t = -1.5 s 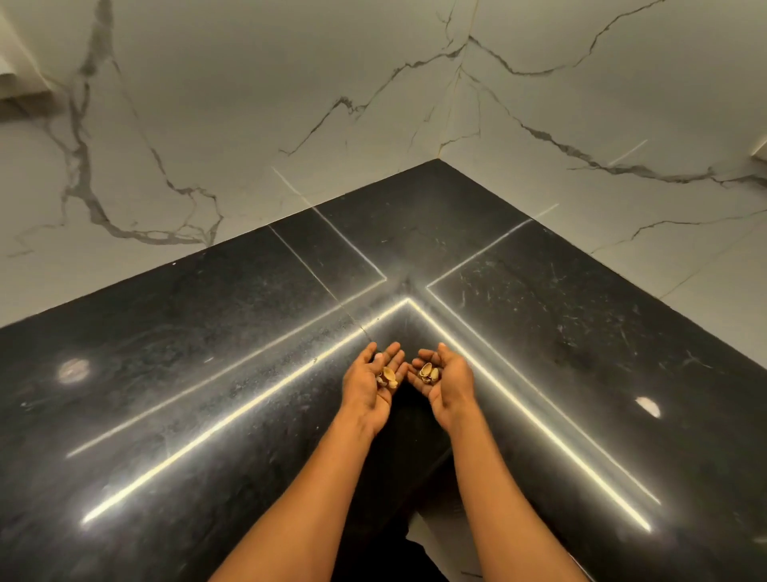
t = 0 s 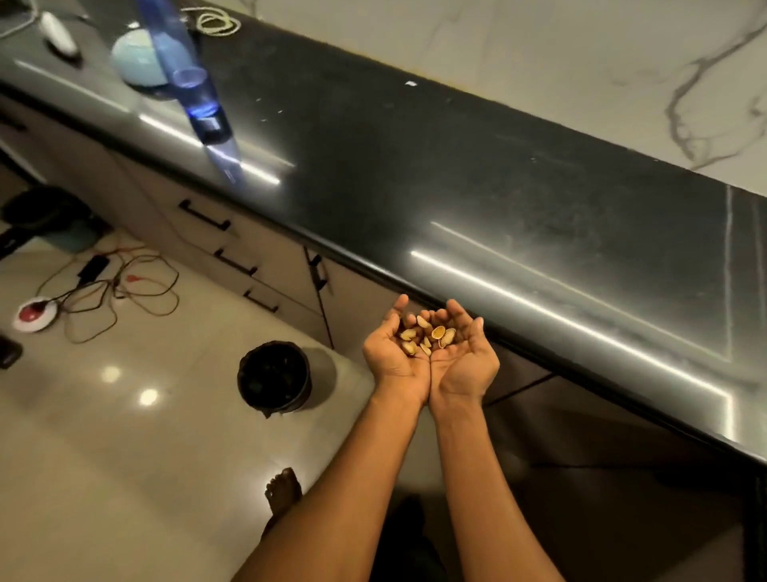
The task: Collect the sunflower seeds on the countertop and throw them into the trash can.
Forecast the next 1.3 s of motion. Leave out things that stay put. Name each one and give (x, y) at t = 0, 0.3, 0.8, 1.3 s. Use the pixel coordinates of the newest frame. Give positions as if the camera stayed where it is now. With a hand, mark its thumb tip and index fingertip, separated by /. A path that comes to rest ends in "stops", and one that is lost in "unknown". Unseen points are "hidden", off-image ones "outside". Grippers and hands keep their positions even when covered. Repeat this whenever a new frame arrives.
handful of tan seeds: (427, 338) (296, 350) (225, 371) (249, 381)
left hand: (396, 316)/(405, 297) (274, 332)/(282, 310) (202, 358)/(219, 341) (235, 378)/(237, 367)
right hand: (463, 317)/(434, 303) (335, 325)/(303, 315) (258, 350)/(234, 345) (274, 363)/(265, 371)

